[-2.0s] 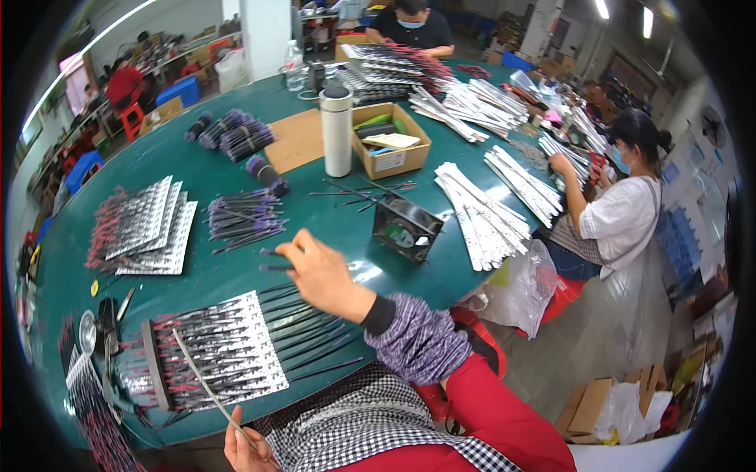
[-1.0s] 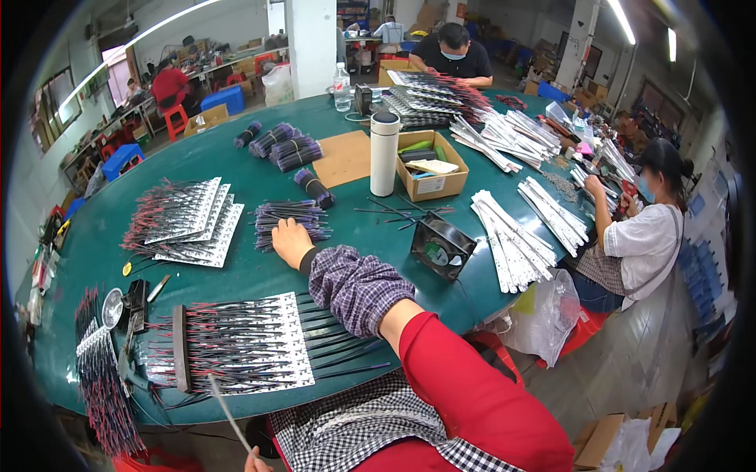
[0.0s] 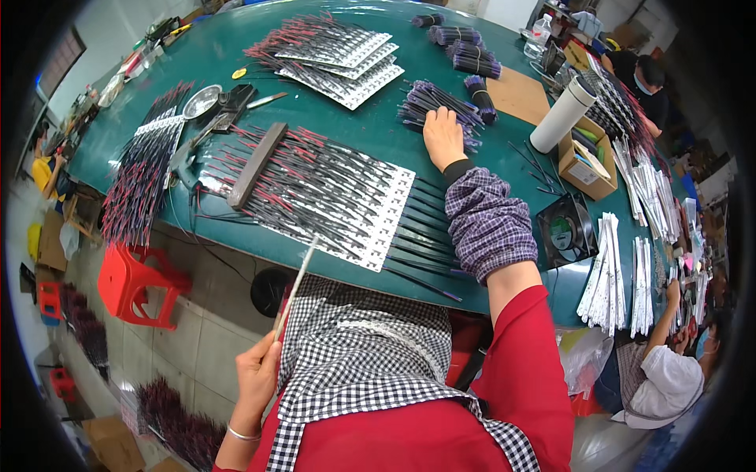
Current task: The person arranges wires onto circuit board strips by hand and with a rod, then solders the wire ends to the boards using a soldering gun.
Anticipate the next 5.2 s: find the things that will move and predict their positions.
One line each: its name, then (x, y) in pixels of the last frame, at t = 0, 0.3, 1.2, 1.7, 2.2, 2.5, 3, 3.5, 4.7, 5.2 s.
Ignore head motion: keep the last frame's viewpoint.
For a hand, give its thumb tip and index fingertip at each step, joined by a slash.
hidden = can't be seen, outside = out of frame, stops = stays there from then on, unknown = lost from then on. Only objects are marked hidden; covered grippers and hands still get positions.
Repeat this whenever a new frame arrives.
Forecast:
thin white rod: (297, 287) (315, 296) (331, 264) (399, 210) (418, 225) (425, 238) (410, 248) (381, 234) (382, 178) (419, 190)
handful of purple-tipped black wires: (437, 127) (441, 128) (432, 140) (433, 142) (482, 106) (427, 174) (441, 170) (412, 237) (445, 252) (495, 233)
left hand: (275, 343)/(275, 328) (289, 343)/(291, 329) (323, 283)/(323, 270) (362, 272)/(369, 242) (381, 294)/(395, 257) (391, 292)/(407, 262) (348, 294)/(372, 265) (327, 294)/(349, 265) (334, 246)/(345, 214) (386, 257)/(394, 223)
right hand: (431, 125)/(431, 121) (435, 127)/(434, 121) (430, 138)/(429, 133) (432, 140)/(432, 135) (480, 124)/(475, 113) (423, 172)/(423, 164) (441, 177)/(437, 165) (403, 235)/(404, 222) (435, 252)/(440, 243) (476, 233)/(485, 208)

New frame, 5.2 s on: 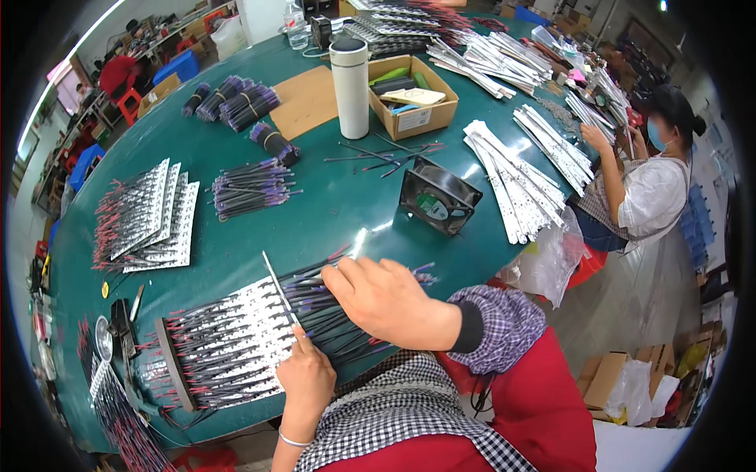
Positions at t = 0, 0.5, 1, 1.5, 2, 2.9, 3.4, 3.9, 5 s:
thin white rod: (281, 295) (317, 302) (311, 250) (246, 280) (182, 312) (179, 317) (191, 345) stops
handful of purple-tipped black wires: (364, 281) (278, 206) (260, 248) (267, 230) (270, 259) (258, 268) (258, 267) (278, 264) (297, 281)
green soldering gun: (130, 389) (130, 389) (130, 389) (130, 389) (130, 389) (130, 389) (130, 389) (130, 389) (207, 384)
left hand: (315, 352)/(294, 324) (339, 347)/(316, 317) (345, 359)/(336, 354) (249, 415)/(251, 397) (206, 370)/(194, 358) (208, 341)/(187, 323) (147, 375)/(136, 368) (149, 420)/(141, 426) (224, 385)/(204, 368)
right hand: (349, 296)/(336, 273) (292, 214)/(283, 204) (236, 243)/(237, 239) (242, 227)/(243, 222) (241, 269)/(242, 262) (235, 276)/(236, 268) (233, 269)/(233, 262) (247, 275)/(245, 267) (287, 286)/(269, 282)

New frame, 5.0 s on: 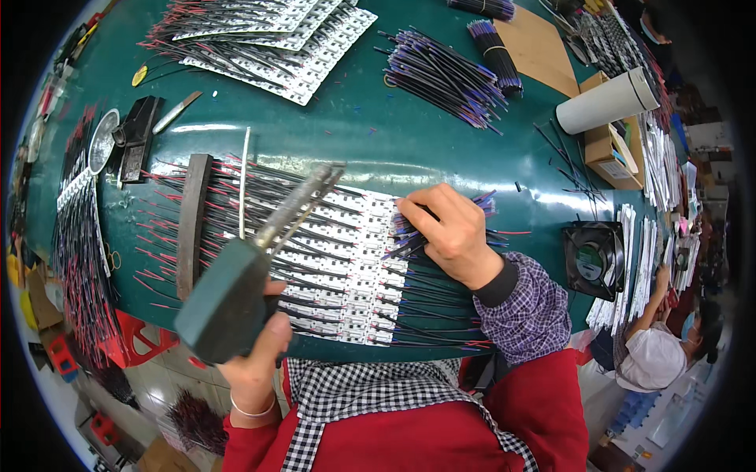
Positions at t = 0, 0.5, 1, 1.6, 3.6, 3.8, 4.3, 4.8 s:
green soldering gun: (236, 287) (313, 278) (320, 278) (309, 284) (314, 295) (315, 296) (294, 303) (307, 298)
left hand: (278, 317)/(250, 271) (330, 307)/(318, 286) (331, 306)/(325, 286) (325, 312)/(318, 292) (326, 323)/(318, 303) (324, 320)/(320, 306) (315, 329)/(308, 318) (323, 322)/(314, 304)
right hand: (420, 218)/(407, 201) (410, 225)/(405, 207) (409, 222)/(407, 208) (413, 221)/(408, 207) (408, 236)/(405, 219) stops

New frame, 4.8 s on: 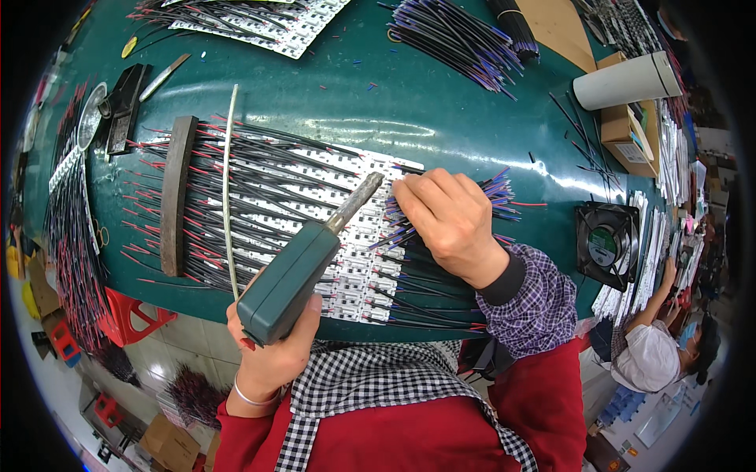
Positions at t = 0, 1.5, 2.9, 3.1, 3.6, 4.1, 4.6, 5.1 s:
handful of purple-tipped black wires: (446, 210) (448, 209) (444, 230) stops
green soldering gun: (295, 273) (265, 284) (300, 284) (273, 295) (288, 289) (301, 287) (285, 291) (298, 286)
left hand: (314, 299)/(304, 279) (300, 313)/(289, 288) (310, 313)/(307, 298) (303, 320)/(296, 307) (310, 315)/(304, 302) (314, 314)/(311, 304) (308, 317)/(307, 309) (314, 313)/(307, 298)
right hand: (414, 211)/(404, 185) (410, 207)/(405, 192) (406, 227)/(403, 207) stops

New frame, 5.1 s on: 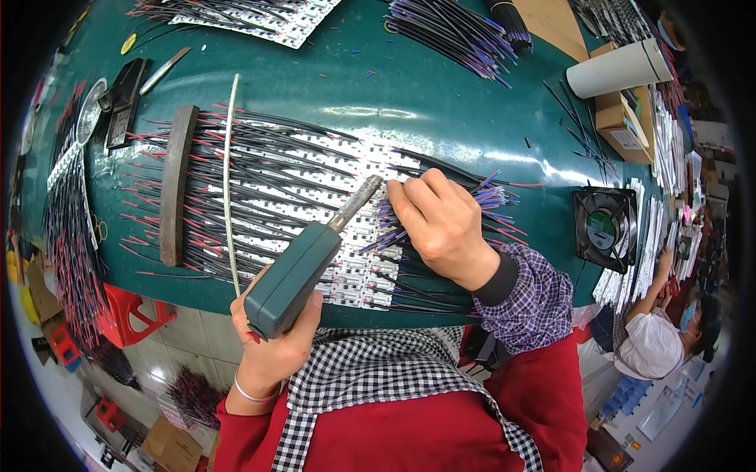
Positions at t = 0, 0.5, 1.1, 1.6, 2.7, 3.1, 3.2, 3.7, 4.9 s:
handful of purple-tipped black wires: (443, 215) (442, 214) (442, 213) (441, 214) (440, 229) (437, 229) (437, 228) (438, 225) (439, 219)
green soldering gun: (299, 271) (286, 275) (298, 273) (278, 278) (295, 285) (301, 287) (296, 287) (292, 289) (301, 286)
left hand: (315, 299)/(308, 284) (308, 305)/(297, 273) (312, 304)/(307, 287) (305, 311)/(303, 302) (313, 310)/(304, 297) (311, 314)/(308, 302) stops
right hand: (405, 212)/(401, 191) (406, 212)/(404, 195) (405, 212)/(401, 195) (405, 212)/(402, 197) (404, 226)/(399, 205) stops

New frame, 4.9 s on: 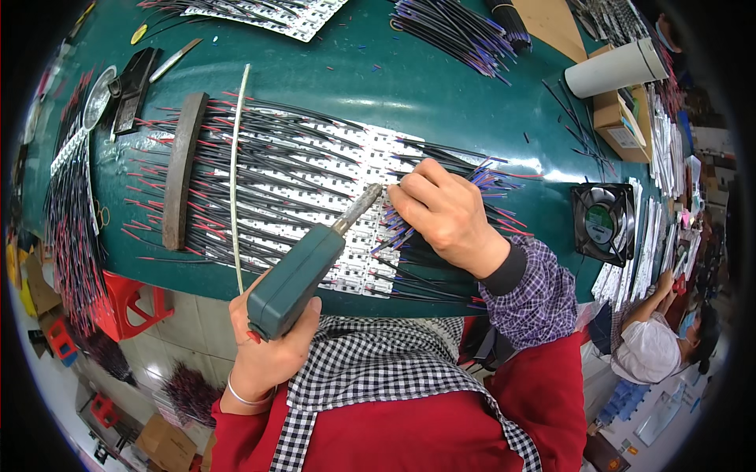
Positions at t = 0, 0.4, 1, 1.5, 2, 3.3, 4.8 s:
handful of purple-tipped black wires: (439, 208) (442, 207) (440, 231) stops
green soldering gun: (302, 273) (262, 272) (264, 280) (287, 286) (295, 284) (287, 293) (271, 298)
left hand: (310, 304)/(305, 290) (295, 307)/(279, 277) (289, 310)/(272, 274) (310, 312)/(300, 299) (310, 315)/(304, 305) (307, 317)/(299, 301) (300, 324)/(291, 303)
right hand: (408, 210)/(403, 198) (408, 212)/(406, 201) (412, 225)/(396, 191) (407, 230)/(393, 204) (401, 232)/(397, 212) (400, 228)/(397, 211) (400, 230)/(395, 217)

